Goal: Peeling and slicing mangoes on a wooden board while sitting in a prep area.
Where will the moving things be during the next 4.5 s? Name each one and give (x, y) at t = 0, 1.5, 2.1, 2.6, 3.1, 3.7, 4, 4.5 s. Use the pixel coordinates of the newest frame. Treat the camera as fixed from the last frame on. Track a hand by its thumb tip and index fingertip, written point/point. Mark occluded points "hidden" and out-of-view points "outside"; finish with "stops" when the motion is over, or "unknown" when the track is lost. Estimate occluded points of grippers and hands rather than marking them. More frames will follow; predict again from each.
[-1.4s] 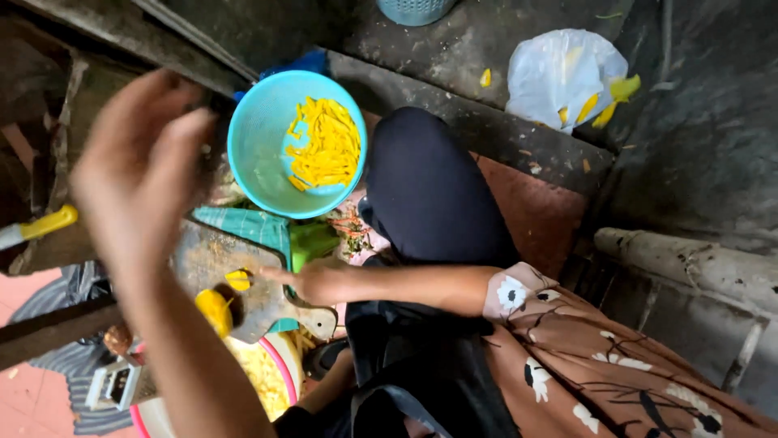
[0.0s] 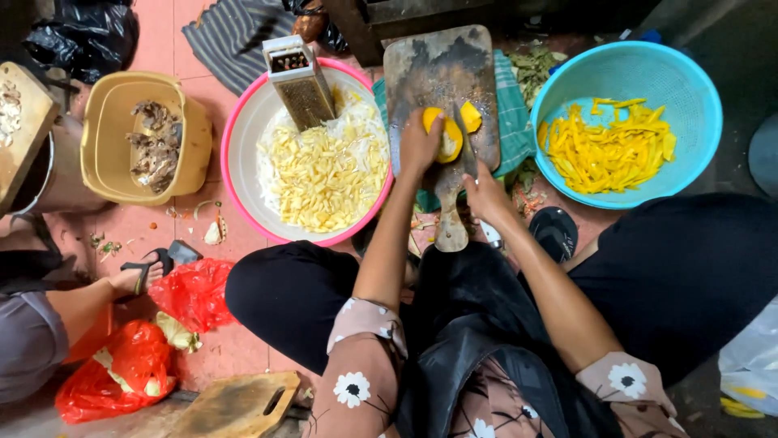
kitchen knife: (464, 140) (415, 169) (411, 155) (411, 150) (419, 152) (433, 127) (439, 131) (439, 140)
large peeled mango: (442, 134) (434, 143) (433, 153) (419, 157) (435, 165) (428, 142) (416, 133) (400, 120)
left hand: (441, 116)/(425, 112) (409, 125)/(413, 121) (406, 134)/(415, 128) (397, 144)/(401, 135) (413, 146)/(424, 139) (412, 123)/(423, 139) (435, 132)/(405, 133) (420, 119)/(407, 135)
right hand: (467, 178)/(475, 164) (442, 200)/(473, 145) (446, 186)/(464, 151) (455, 181)/(466, 158) (460, 182)/(471, 148) (455, 154)/(460, 152) (453, 148)/(454, 146) (465, 171)/(464, 162)

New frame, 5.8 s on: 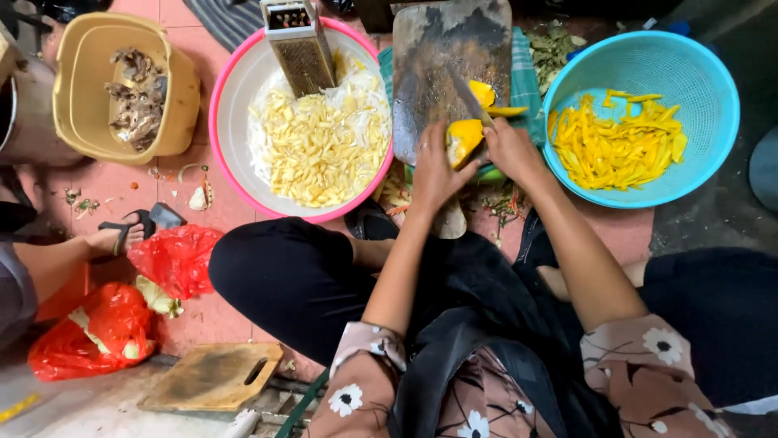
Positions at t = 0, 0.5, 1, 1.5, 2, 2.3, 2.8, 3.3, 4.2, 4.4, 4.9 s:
kitchen knife: (470, 100) (518, 105) (439, 161) (434, 171) (430, 167) (423, 159) (422, 162) (418, 154) (433, 129) (445, 130) (477, 164)
large peeled mango: (462, 141) (446, 133) (440, 127) (440, 133) (438, 139) (443, 146) (442, 160) (422, 153) (437, 147) (445, 148) (454, 135)
oval mango slice: (506, 111) (495, 126) stops
left hand: (479, 163)/(447, 119) (457, 117)/(443, 106) (405, 105)/(446, 101) (401, 104)/(438, 98) (391, 112)/(436, 106) (397, 117)/(443, 111) (387, 130)/(447, 122) (368, 129)/(430, 117) (442, 142)/(425, 137) (445, 139)/(433, 132) (454, 132)/(441, 133)
right hand: (485, 133)/(493, 137) (511, 156)/(530, 131) (470, 195)/(483, 146) (460, 202)/(480, 143) (458, 200)/(482, 143) (479, 185)/(477, 139) (471, 193)/(475, 149) (478, 194)/(479, 148) (459, 174)/(457, 132) (464, 171)/(480, 134) (490, 194)/(499, 196)

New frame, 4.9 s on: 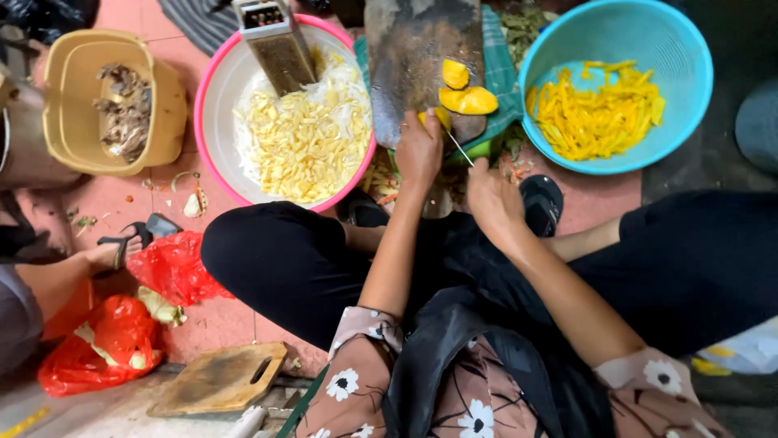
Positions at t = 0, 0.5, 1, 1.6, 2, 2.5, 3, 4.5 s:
kitchen knife: (457, 145) (424, 106) (409, 80) (437, 119) (452, 102) (421, 125) (391, 147) (403, 126)
large peeled mango: (432, 119) (427, 116) (420, 92) (411, 131) (411, 126) (392, 97) (410, 101) (426, 131)
left hand: (431, 116)/(419, 119) (421, 109)/(413, 109) (417, 83)/(401, 82) (418, 127)/(390, 104) (423, 122)/(406, 107) (351, 91)/(378, 54) (375, 90)/(394, 61) (391, 114)/(412, 102)
right hand: (472, 174)/(482, 175) (455, 133)/(457, 130) (444, 127)/(442, 123) (455, 151)/(463, 153) (458, 141)/(468, 131) (448, 168)/(478, 111) (429, 174)/(462, 115) (430, 161)/(446, 116)

